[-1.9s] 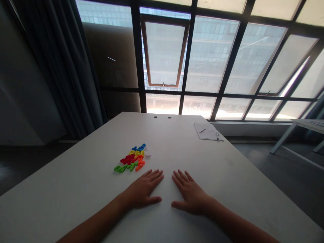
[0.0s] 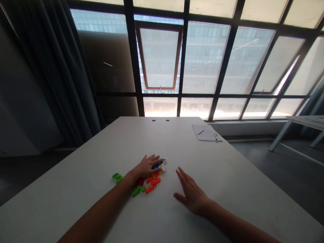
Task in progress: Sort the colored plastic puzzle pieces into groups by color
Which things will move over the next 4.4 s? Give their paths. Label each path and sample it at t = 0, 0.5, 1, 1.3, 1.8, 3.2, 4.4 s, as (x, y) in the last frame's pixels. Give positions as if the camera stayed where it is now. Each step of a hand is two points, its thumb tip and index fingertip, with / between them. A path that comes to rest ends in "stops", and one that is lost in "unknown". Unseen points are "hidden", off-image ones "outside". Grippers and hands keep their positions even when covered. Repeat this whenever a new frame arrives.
pile of colored puzzle pieces: (150, 178) (163, 194) (162, 189) (164, 189) (170, 187) (164, 186) (164, 186)
white puzzle piece: (164, 167) hidden hidden hidden hidden (182, 188) (182, 188)
blue puzzle piece: hidden hidden (168, 175) (167, 174) (173, 169) stops
yellow puzzle piece: hidden hidden hidden (162, 179) (170, 174) stops
left hand: (162, 169)/(165, 159) (178, 189)/(184, 175) (166, 175)/(171, 171) (155, 215)/(165, 184) (167, 198)/(172, 177) (144, 165)/(147, 168) (139, 168)/(141, 167)
right hand: (175, 196)/(176, 171) (177, 186)/(174, 171) (178, 183)/(175, 172) (177, 184)/(175, 172) (178, 182)/(175, 170) (187, 175)/(184, 175) (193, 166)/(188, 161)

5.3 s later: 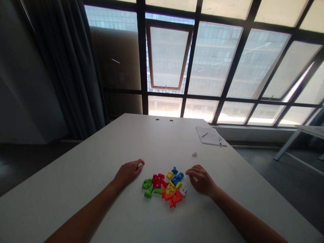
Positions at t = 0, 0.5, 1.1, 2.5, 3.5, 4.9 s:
white puzzle piece: (183, 190) (189, 176) (195, 163) (197, 159) stops
blue puzzle piece: (180, 175) (180, 175) (180, 175) (180, 169) (181, 162) (188, 142)
right hand: (190, 176)/(185, 175) (188, 181)/(186, 184) (197, 166)/(195, 156) (188, 175)/(180, 166) (186, 171)/(180, 165) (188, 148)/(185, 146)

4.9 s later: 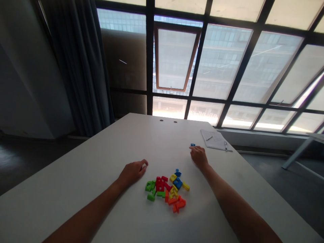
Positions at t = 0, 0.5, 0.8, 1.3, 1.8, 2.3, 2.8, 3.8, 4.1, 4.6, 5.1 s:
blue puzzle piece: (178, 173) (178, 173) (177, 171) (185, 163) (186, 161) (190, 150) (193, 146) stops
blue puzzle piece: (179, 183) (179, 183) (179, 183) (179, 183) (179, 183) (179, 183) (179, 183) (179, 182) (183, 176) (185, 155) (190, 146)
right hand: (193, 151)/(189, 148) (187, 176)/(179, 175) (185, 174)/(178, 175) (191, 168)/(184, 166) (190, 170)/(185, 163) (192, 157)/(188, 154) (194, 152)/(190, 149) (184, 186)/(180, 186) (186, 177)/(183, 177) (189, 159)/(185, 158) (191, 150)/(189, 149)

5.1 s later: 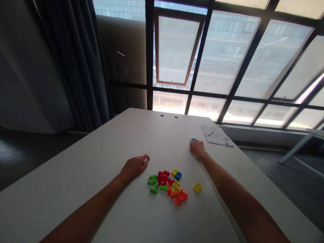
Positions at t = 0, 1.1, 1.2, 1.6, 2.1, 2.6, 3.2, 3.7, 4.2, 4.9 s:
blue puzzle piece: (178, 175) (179, 174) (181, 169) (181, 160) (191, 145) (191, 143) (194, 145) stops
yellow puzzle piece: (175, 172) (175, 172) (175, 172) (175, 172) (175, 172) (175, 172) (175, 172) (182, 159) (182, 147) (182, 141)
right hand: (192, 145)/(190, 145) (182, 175)/(180, 174) (184, 169)/(183, 169) (185, 164)/(181, 164) (192, 151)/(190, 150) (193, 147)/(191, 146) (179, 171)/(170, 170) (188, 165)/(179, 158) (184, 153)/(180, 146) (182, 144)/(181, 136)

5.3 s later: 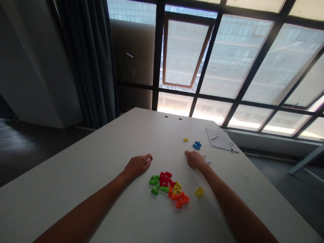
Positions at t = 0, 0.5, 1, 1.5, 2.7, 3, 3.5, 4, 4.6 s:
yellow puzzle piece: (199, 192) (199, 192) (197, 190) (186, 163) (186, 146) (194, 148) (189, 148) (185, 146) (184, 145)
right hand: (189, 157)/(185, 153) (212, 195)/(199, 181) (207, 204)/(195, 189) (189, 171)/(185, 160) (183, 152)/(184, 149) (184, 152)/(184, 152) (185, 153)/(186, 151) (183, 152)/(184, 144) (183, 152)/(184, 144)

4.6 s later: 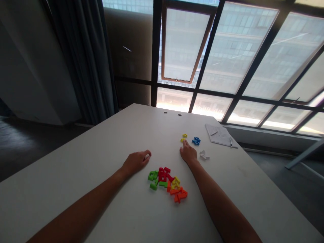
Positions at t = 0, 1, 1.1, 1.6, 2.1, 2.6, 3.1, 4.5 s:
yellow puzzle piece: (177, 181) (177, 181) (177, 181) (175, 171) (185, 152) (185, 152) (186, 140) (186, 142)
yellow puzzle piece: (174, 185) (174, 185) (174, 185) (174, 185) (174, 185) (174, 185) (174, 185) (173, 178)
right hand: (182, 147)/(183, 139) (180, 161)/(177, 155) (181, 167)/(175, 165) (183, 174)/(176, 174) (188, 163)/(185, 153) (188, 162)/(186, 154) (184, 148)/(185, 140) (184, 183)/(174, 182)

